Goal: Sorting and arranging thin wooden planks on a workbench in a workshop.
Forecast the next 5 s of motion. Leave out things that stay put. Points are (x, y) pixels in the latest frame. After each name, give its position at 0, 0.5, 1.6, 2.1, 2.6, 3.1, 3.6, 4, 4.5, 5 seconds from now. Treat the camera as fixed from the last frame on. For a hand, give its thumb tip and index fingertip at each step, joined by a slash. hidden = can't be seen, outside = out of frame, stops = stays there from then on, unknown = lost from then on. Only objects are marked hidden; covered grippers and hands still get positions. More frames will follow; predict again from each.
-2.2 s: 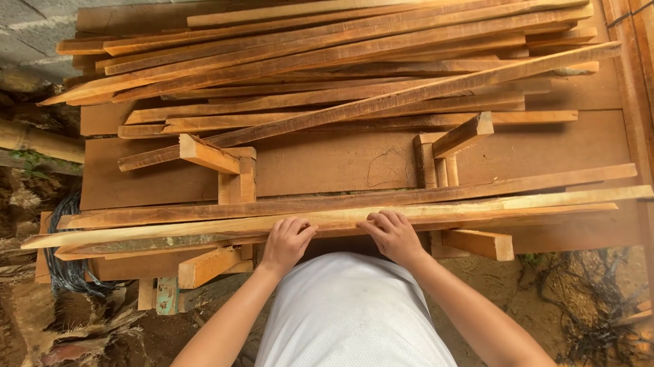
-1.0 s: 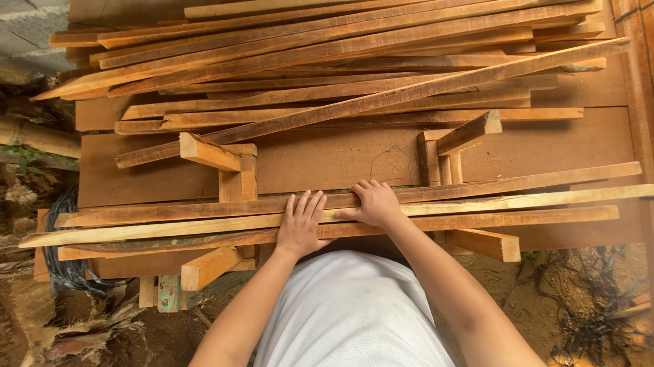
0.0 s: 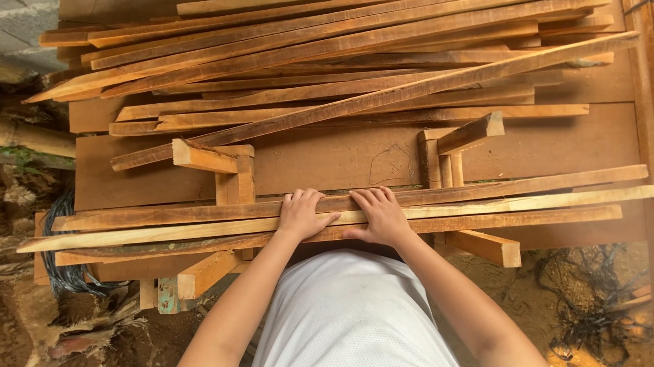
left hand: (336, 216)/(323, 199) (340, 205)/(323, 201) (334, 245)/(323, 199) stops
right hand: (346, 234)/(351, 194) (349, 243)/(349, 196) (335, 208)/(354, 201) (333, 208)/(355, 200) (337, 213)/(355, 202) (347, 222)/(352, 191) (368, 241)/(358, 192) stops

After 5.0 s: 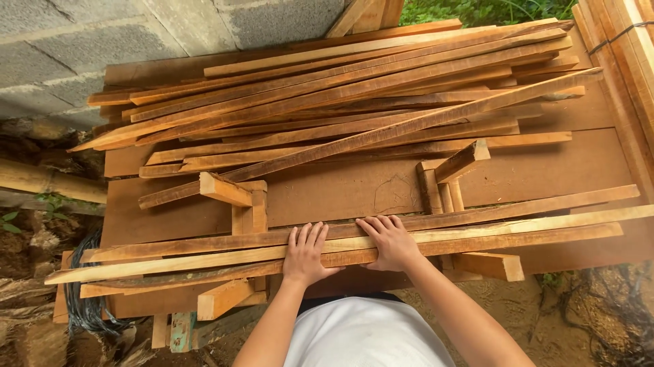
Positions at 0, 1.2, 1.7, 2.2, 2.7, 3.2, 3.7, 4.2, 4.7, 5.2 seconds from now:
bundle of long thin wooden planks: (345, 244) (350, 239) (354, 238) (349, 224) (350, 208) (349, 212) (351, 211) (346, 206) (362, 208) (367, 219)
left hand: (340, 270)/(327, 225) (397, 243)/(381, 212) (297, 262)/(311, 286) (317, 230)/(322, 244) (335, 242)/(334, 241) (344, 237)/(341, 192) (343, 232)/(342, 188) (342, 232)/(340, 187) (374, 233)/(368, 188) (406, 230)/(394, 190)
right hand: (368, 268)/(358, 221) (430, 226)/(416, 226) (421, 231)/(411, 232) (391, 219)/(386, 221) (389, 230)/(386, 235) (362, 234)/(357, 190) (361, 229)/(357, 186) (358, 229)/(355, 185) (441, 214)/(441, 193) (467, 218)/(472, 178)

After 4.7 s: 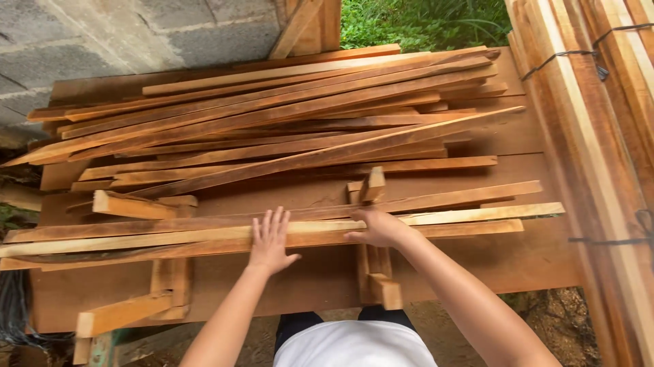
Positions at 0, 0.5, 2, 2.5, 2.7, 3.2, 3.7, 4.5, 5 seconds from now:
bundle of long thin wooden planks: (274, 230) (280, 241) (318, 230) (315, 227) (315, 228) (319, 226) (324, 219) (303, 223) (308, 220)
left hand: (295, 255)/(287, 209) (332, 251)/(317, 211) (440, 240)/(431, 191) (439, 236)/(422, 195) (435, 223)/(416, 195) (427, 212)/(410, 195) (426, 207)/(406, 193) stops
right hand: (348, 236)/(355, 214) (382, 239)/(390, 198) (521, 195)/(527, 190) (504, 182)/(497, 179) (502, 182)/(490, 176) (481, 187)/(471, 182) (468, 183)/(455, 187) (452, 211)/(438, 203) (449, 216)/(437, 207)

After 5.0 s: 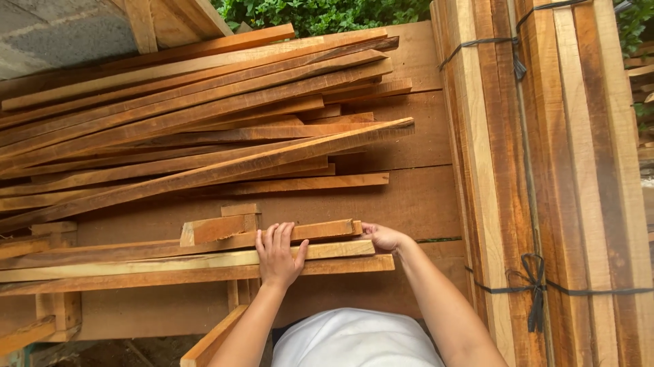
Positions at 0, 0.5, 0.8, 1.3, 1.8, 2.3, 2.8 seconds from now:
bundle of long thin wooden planks: (153, 265) (151, 266) (161, 271) (155, 278) (157, 274) (159, 270) (160, 268)
left hand: (308, 239)/(295, 222) (332, 238)/(319, 222) (334, 243)/(322, 222) (335, 251)/(324, 223) (328, 244)/(313, 222) stops
right hand: (358, 239)/(349, 226) (415, 225)/(414, 220) (391, 252)/(400, 235) (384, 237)/(398, 225) (387, 222)/(391, 215) (396, 219)/(387, 218) (388, 237)/(386, 233)

